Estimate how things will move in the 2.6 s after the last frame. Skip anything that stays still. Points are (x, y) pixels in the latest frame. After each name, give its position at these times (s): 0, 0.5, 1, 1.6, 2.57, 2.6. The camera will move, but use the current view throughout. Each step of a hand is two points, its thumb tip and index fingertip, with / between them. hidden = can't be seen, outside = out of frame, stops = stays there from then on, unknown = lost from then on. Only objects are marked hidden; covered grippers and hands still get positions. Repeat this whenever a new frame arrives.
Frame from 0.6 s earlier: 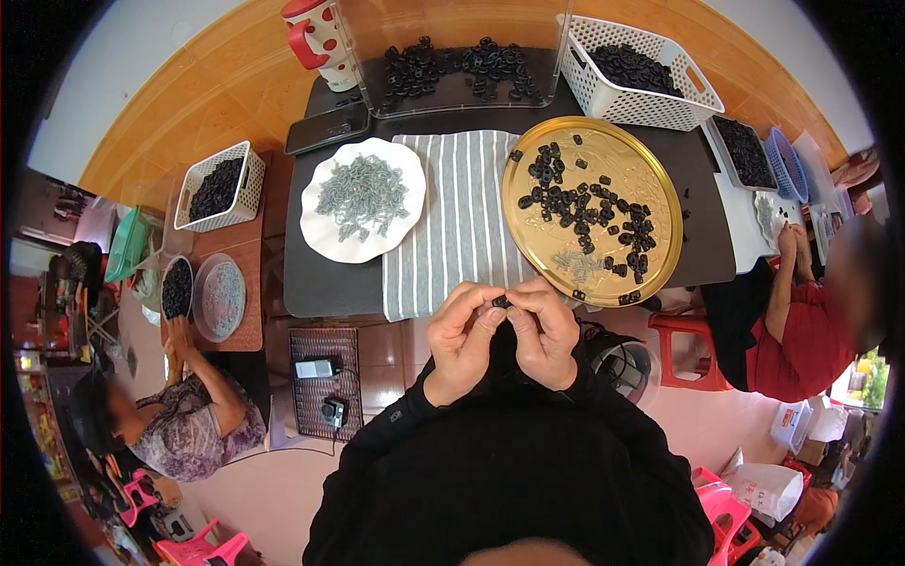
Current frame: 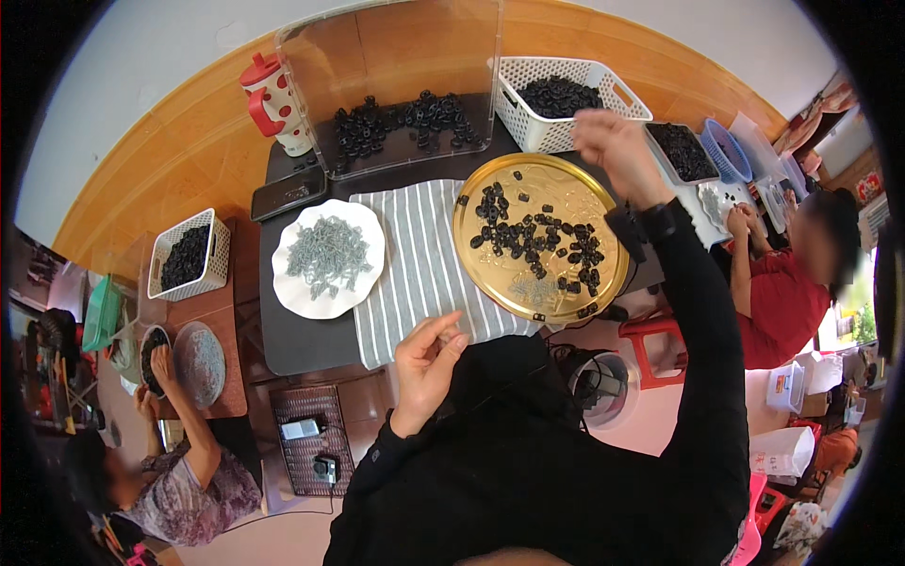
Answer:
small black plastic clip: hidden hidden hidden (506, 256) (466, 322) (466, 320)
right hand: (581, 127)/(574, 119) (505, 234)/(486, 217) (518, 245)/(510, 236) (514, 264)/(507, 259) (560, 283)/(557, 276) (571, 278)/(566, 272)

